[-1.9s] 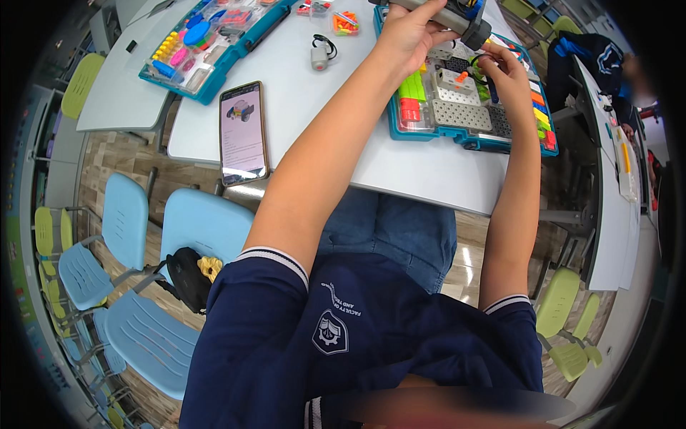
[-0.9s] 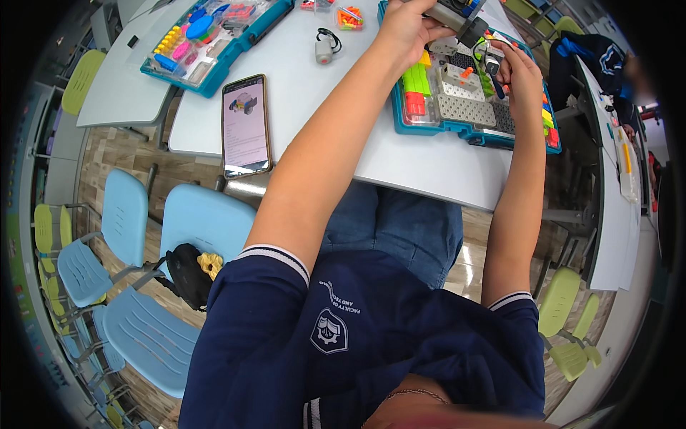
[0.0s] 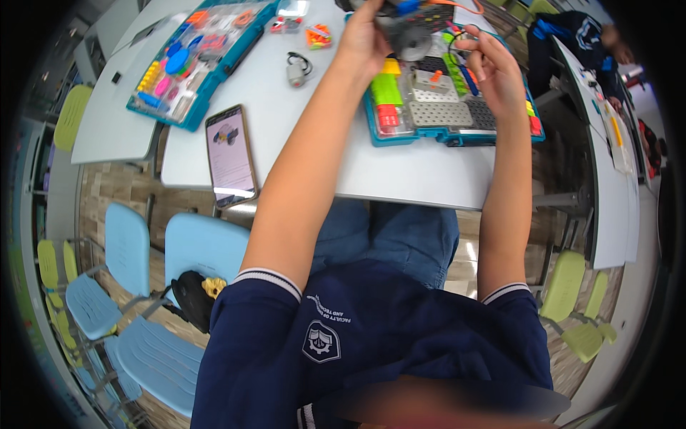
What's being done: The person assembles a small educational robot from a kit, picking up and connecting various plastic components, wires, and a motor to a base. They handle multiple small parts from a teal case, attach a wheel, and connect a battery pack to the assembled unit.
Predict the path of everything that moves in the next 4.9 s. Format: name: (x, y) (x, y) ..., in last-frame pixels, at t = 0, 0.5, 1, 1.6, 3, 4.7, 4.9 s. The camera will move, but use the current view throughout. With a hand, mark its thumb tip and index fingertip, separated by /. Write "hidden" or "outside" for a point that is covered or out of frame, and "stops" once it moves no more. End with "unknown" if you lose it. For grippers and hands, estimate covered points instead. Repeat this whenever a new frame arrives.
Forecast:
grey wheeled robot car: (413, 24) (351, 25) (390, 26) outside (362, 16) (380, 12) (387, 18)
small grey sensor with black cable: (468, 45) (464, 42) (467, 48) (466, 43) (469, 42) (472, 84) (456, 83)
left hand: outside (380, 35)/(387, 24) outside outside outside outside (389, 0)/outside
right hand: (484, 36)/(462, 27) (473, 32)/(459, 32) (481, 30)/(466, 29) (479, 35)/(472, 47) (455, 50)/(458, 19) (498, 35)/(482, 35) (487, 36)/(470, 26)

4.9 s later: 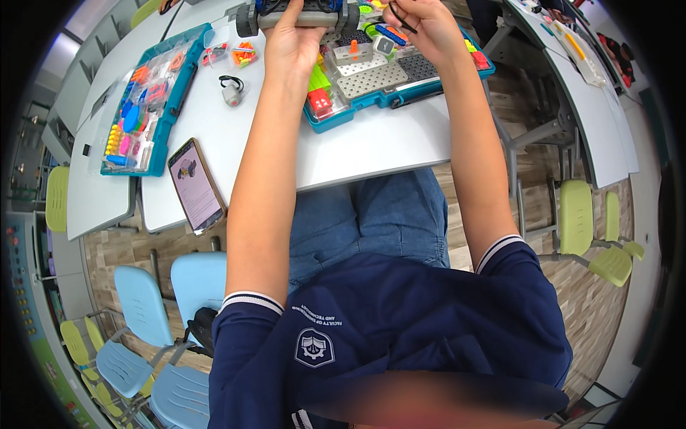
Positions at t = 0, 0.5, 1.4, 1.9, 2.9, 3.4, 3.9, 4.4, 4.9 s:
grey wheeled robot car: (298, 11) (304, 13) (296, 13) (289, 12) outside (298, 9) (310, 19) (314, 20) (319, 20)
small grey sensor with black cable: (384, 45) (407, 58) (384, 66) (353, 47) (340, 28) hidden hidden hidden hidden
right hand: outside outside outside/(337, 7) outside outside outside outside outside outside

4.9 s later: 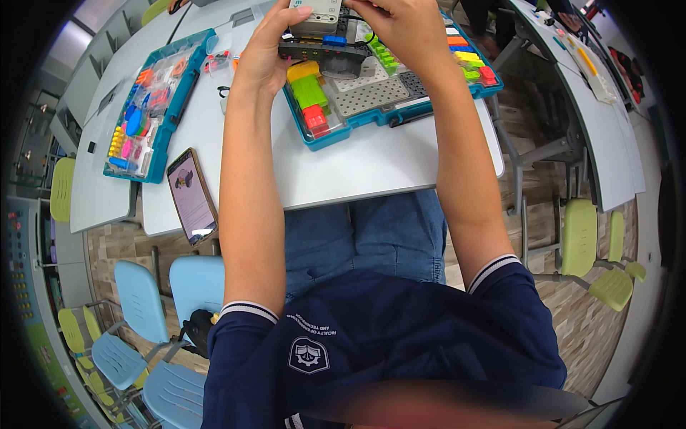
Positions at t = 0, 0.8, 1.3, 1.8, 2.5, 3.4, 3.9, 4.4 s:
grey wheeled robot car: (319, 34) (315, 34) (321, 35) (321, 36) (299, 23) outside outside (312, 1)
small grey sensor with black cable: hidden hidden hidden hidden hidden outside (377, 2) outside
left hand: (296, 11)/outside (276, 6)/(290, 8) (290, 7)/(294, 8) (292, 12)/outside outside outside outside outside
right hand: (351, 3)/(355, 1) outside (367, 3)/outside (364, 9)/outside outside outside/(367, 2) outside/(373, 18) (358, 94)/(350, 65)

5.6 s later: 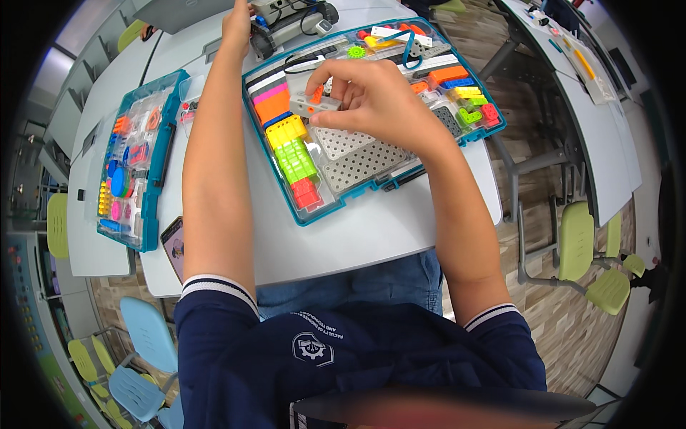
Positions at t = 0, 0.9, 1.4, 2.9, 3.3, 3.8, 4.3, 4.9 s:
grey remote block with orange lever: (313, 107) (298, 118) (298, 124) (326, 132) stops
left hand: outside/(248, 7) (246, 15)/(240, 19) (256, 15)/(240, 19) outside stops
right hand: (318, 122)/(312, 95) (299, 122)/(292, 98) (298, 127)/(284, 102) (293, 8)/(295, 1) (295, 10)/(289, 8) outside (314, 8)/(314, 5) (309, 11)/(305, 4)

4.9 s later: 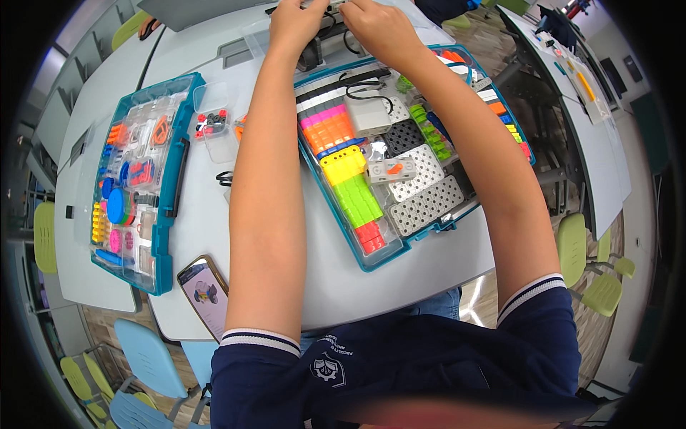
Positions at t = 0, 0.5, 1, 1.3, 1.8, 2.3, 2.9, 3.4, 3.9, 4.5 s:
small grey sensor with black cable: (365, 43) (365, 43) (365, 43) (365, 43) (372, 46) (359, 47) (349, 20) stops
right hand: (347, 21)/(344, 13) (344, 19)/(340, 12) (356, 3)/(358, 3) (355, 10)/(358, 11) (353, 8)/(359, 15) (356, 4)/(364, 7) (350, 8)/(350, 12) (346, 8)/(346, 12) (345, 5)/(342, 9) (362, 21)/(364, 21)

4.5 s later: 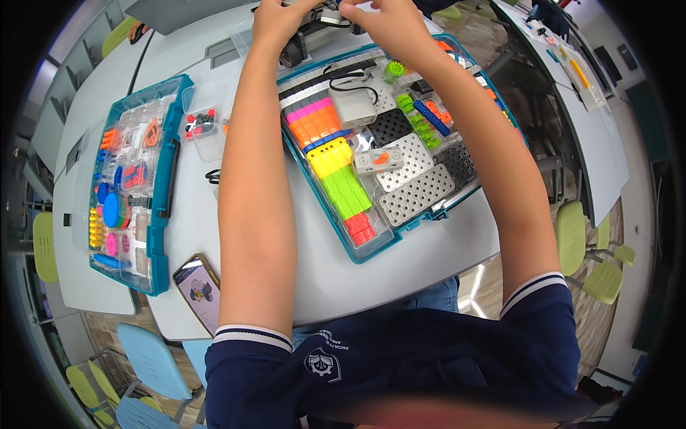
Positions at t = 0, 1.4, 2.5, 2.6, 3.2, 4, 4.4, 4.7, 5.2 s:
grey remote block with orange lever: (378, 160) (372, 168) (374, 151) (374, 151) (374, 151) (374, 150) (376, 146) (386, 127) (399, 118)
right hand: (346, 14)/(349, 14) (375, 190)/(364, 158) (374, 174)/(365, 141) (374, 173)/(365, 140) unknown

